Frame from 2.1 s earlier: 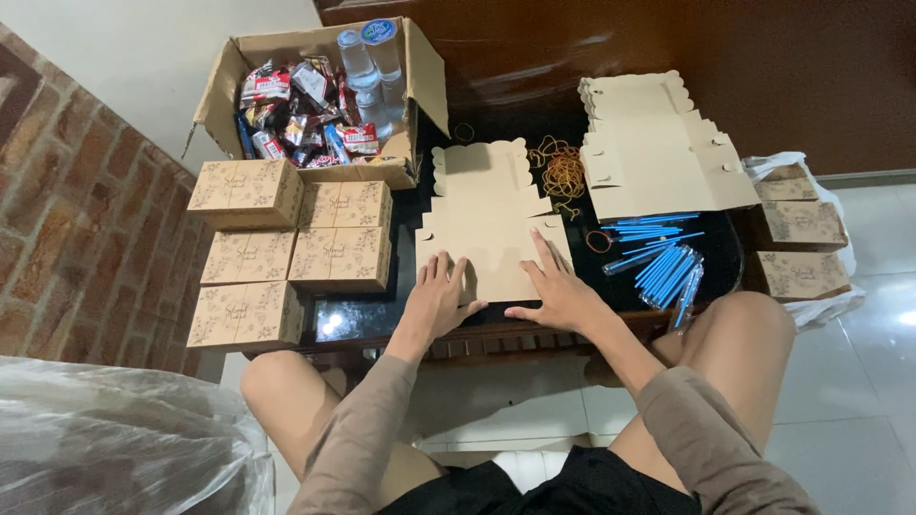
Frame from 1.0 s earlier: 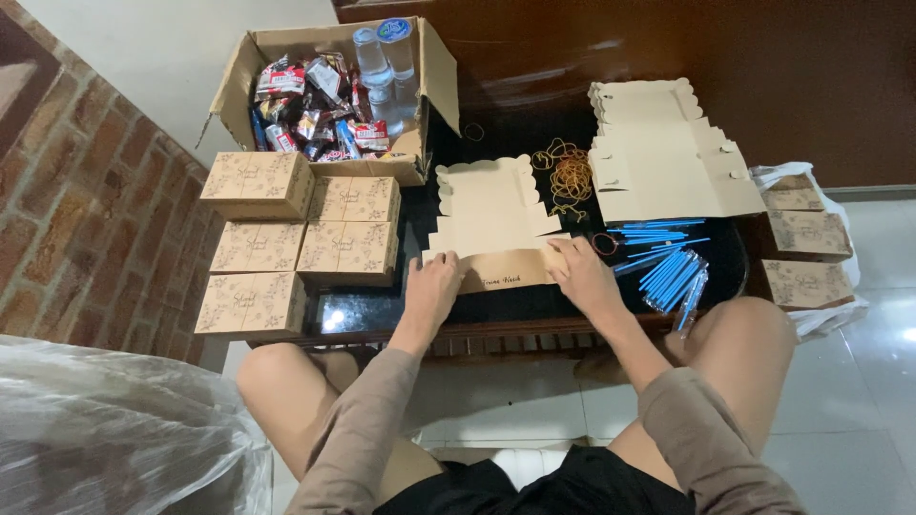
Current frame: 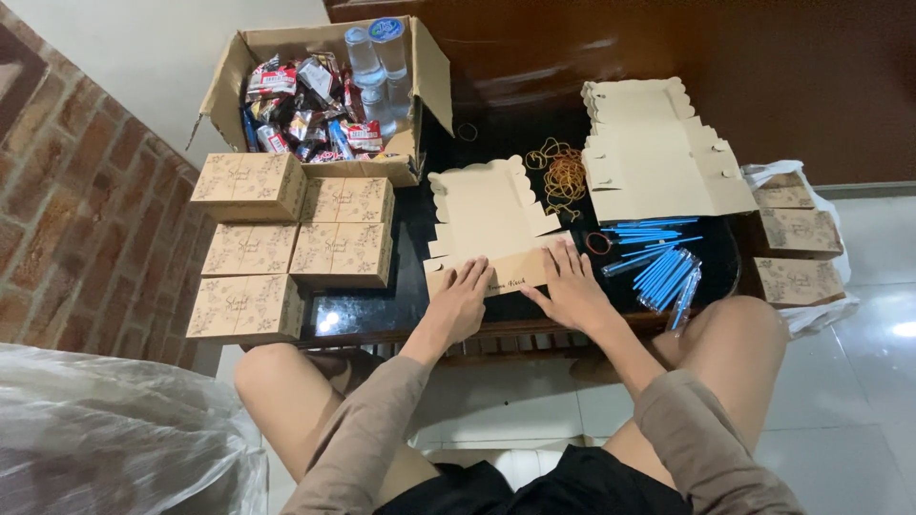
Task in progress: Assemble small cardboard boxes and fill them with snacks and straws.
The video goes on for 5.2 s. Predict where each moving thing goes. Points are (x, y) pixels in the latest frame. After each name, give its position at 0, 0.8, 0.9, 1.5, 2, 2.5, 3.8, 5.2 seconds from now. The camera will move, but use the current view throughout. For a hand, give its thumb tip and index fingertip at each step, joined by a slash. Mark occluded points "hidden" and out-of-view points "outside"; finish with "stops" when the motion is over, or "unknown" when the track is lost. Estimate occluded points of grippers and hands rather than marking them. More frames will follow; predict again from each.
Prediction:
flat cardboard snack box blank: (492, 235) (491, 238) (491, 237) (482, 238) (482, 235) (486, 226) (494, 235) (495, 258)
left hand: (478, 306)/(491, 271) (530, 338)/(521, 276) (528, 338)/(519, 275) (476, 302)/(476, 271) (467, 296)/(490, 280) (479, 290)/(480, 263) (429, 243)/(422, 226) (477, 294)/(477, 268)
right hand: (520, 289)/(544, 250) (512, 306)/(530, 268) (510, 306)/(530, 267) (512, 298)/(514, 263) (513, 295)/(516, 267) (536, 273)/(529, 257) (564, 238)/(573, 242) (538, 277)/(551, 246)

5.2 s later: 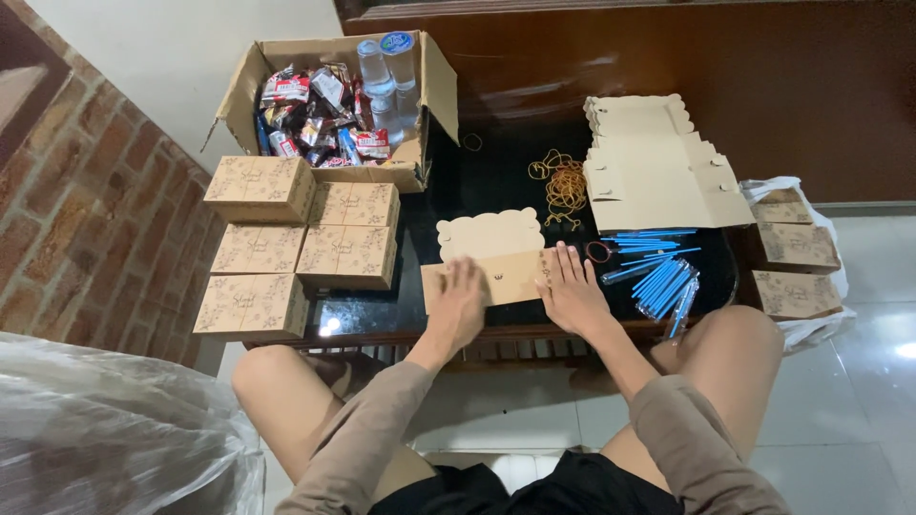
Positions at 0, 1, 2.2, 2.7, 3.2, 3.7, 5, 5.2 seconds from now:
flat cardboard snack box blank: (497, 263) (495, 264) (491, 242) (495, 261) (490, 272) (492, 280) (503, 281) (500, 284)
left hand: (479, 297)/(480, 273) (476, 297)/(464, 262) (465, 308)/(470, 284) (475, 311)/(475, 286) (458, 269)/(476, 245) (448, 230)/(464, 198) (508, 264)/(510, 221) (450, 259)/(470, 223)
right hand: (539, 283)/(552, 253) (535, 285)/(548, 253) (543, 292)/(539, 283) (524, 287)/(541, 296) (502, 257)/(502, 251) (498, 270)/(490, 198) (511, 271)/(516, 215) (503, 276)/(518, 212)

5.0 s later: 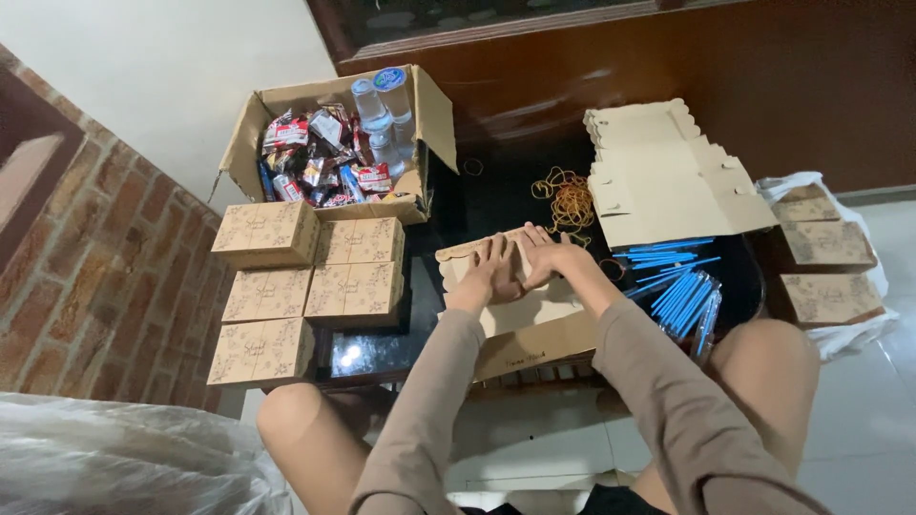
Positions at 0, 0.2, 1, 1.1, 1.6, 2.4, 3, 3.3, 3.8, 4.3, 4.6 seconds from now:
left hand: (515, 288)/(514, 243) (456, 287)/(474, 248) (475, 319)/(454, 237) (478, 319)/(455, 234) (437, 275)/(463, 217) (485, 329)/(490, 290) (481, 342)/(497, 316) (493, 350)/(500, 313) (511, 322)/(509, 297) (514, 313)/(490, 278) (505, 313)/(479, 280)
right hand: (520, 294)/(521, 236) (511, 300)/(522, 233) (512, 304)/(491, 222) (512, 304)/(490, 219) (513, 303)/(492, 219) (534, 301)/(527, 275) (533, 340)/(531, 318) (510, 338)/(501, 306) (538, 299)/(544, 269) stops

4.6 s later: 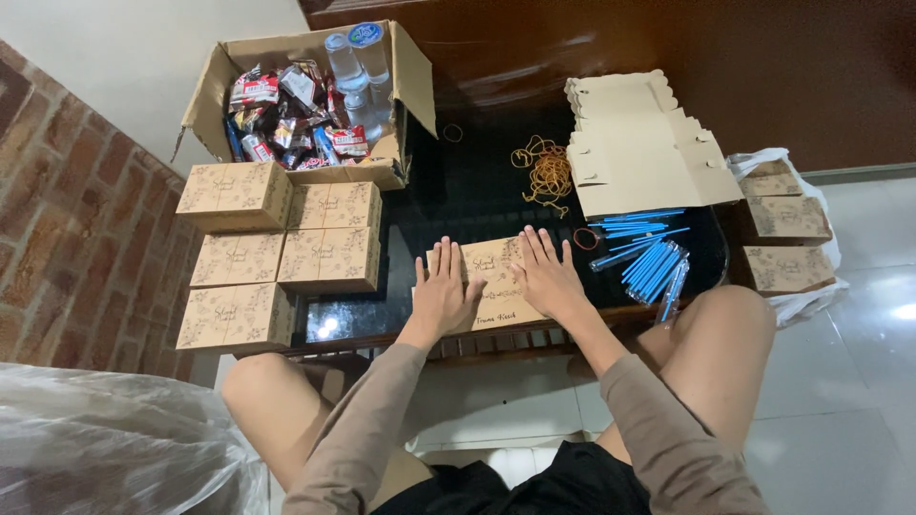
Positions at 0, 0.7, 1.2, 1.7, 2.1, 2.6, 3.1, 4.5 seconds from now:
flat cardboard snack box blank: (497, 285) (490, 281) (490, 280) (495, 275) (493, 254) (494, 255) (498, 262) (476, 239)
left hand: (482, 279)/(457, 247) (482, 319)/(472, 266) (464, 308)/(462, 264) (445, 243)/(418, 235) (455, 251)/(443, 225) (472, 286)/(462, 259) (462, 322)/(472, 283) (498, 314)/(501, 272)
right hand: (514, 267)/(521, 237) (506, 266)/(509, 244) (503, 306)/(509, 251) (545, 241)/(556, 236) (521, 248)/(528, 227) (524, 270)/(527, 257) (527, 309)/(526, 267) (532, 256)/(565, 229)

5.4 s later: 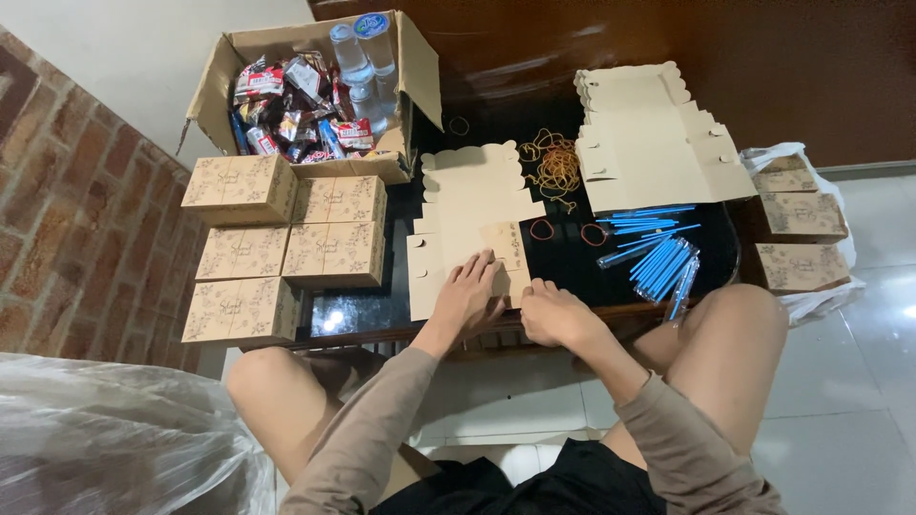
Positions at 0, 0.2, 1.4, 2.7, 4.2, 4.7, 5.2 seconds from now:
left hand: (507, 302)/(499, 266) (506, 301)/(499, 266) (503, 298)/(497, 266) (501, 311)/(493, 279) (503, 319)/(496, 280) stops
right hand: (527, 313)/(533, 306) (525, 315)/(532, 297) (508, 261)/(510, 229) (514, 289)/(512, 252) (507, 256)/(540, 228) (501, 257)/(508, 231) (503, 242)/(520, 201)

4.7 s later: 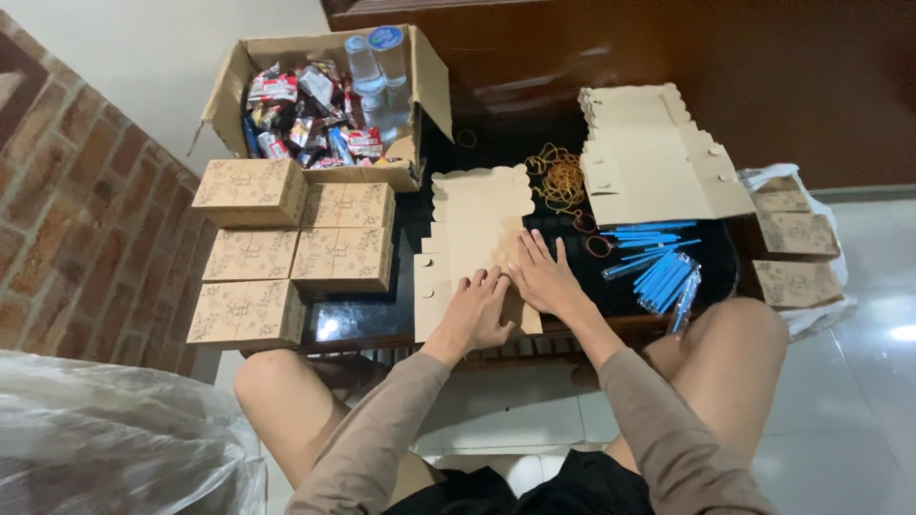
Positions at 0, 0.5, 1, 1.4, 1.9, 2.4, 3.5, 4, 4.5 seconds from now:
left hand: (510, 326)/(505, 287) (506, 327)/(502, 293) (508, 328)/(502, 289) (511, 328)/(503, 286) (509, 327)/(503, 286) (508, 324)/(502, 283) (495, 296)/(486, 270) (468, 274)/(467, 258) (472, 276)/(472, 258)
right hand: (510, 266)/(516, 241) (512, 251)/(530, 211) (504, 249)/(503, 213) (492, 217)/(502, 194) (500, 200)/(503, 181) (495, 196)/(495, 171) (457, 332)/(466, 282) (455, 310)/(469, 266) (495, 285)/(519, 248)

